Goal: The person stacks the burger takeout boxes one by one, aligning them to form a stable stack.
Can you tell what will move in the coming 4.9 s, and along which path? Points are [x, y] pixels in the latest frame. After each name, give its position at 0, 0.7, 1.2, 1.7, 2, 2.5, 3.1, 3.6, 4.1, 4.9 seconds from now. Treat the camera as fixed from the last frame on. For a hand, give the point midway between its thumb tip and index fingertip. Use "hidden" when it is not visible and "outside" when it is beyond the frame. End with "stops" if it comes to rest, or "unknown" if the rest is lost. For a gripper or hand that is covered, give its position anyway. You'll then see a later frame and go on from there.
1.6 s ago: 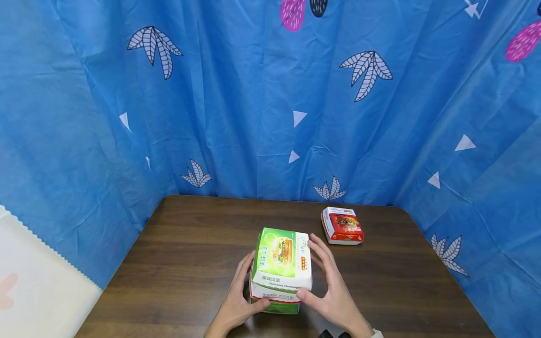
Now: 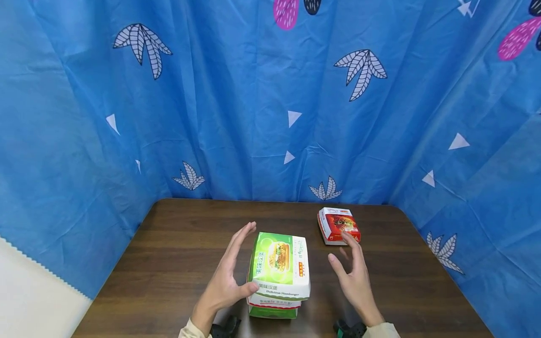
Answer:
red and white burger box: [339, 226] [339, 226] [336, 225] [337, 225] [336, 225] [337, 225] [340, 227] [335, 232] [332, 224] [323, 215]
right hand: [337, 244] [346, 236] [344, 233] [338, 235] [338, 236] [338, 235] [345, 237] [348, 237] [349, 232] [350, 226]

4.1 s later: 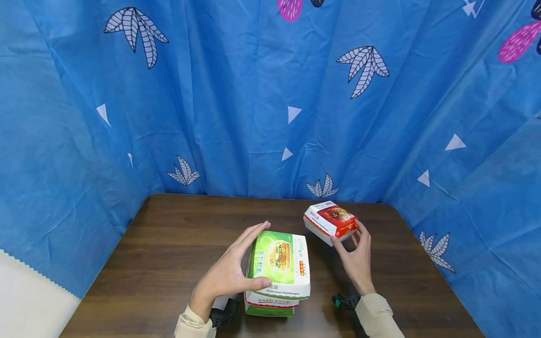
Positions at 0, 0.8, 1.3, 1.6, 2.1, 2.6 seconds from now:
red and white burger box: [330, 223] [323, 215] [303, 227] [291, 237] [285, 242] [286, 243]
right hand: [346, 230] [349, 225] [332, 236] [323, 243] [316, 247] [317, 248]

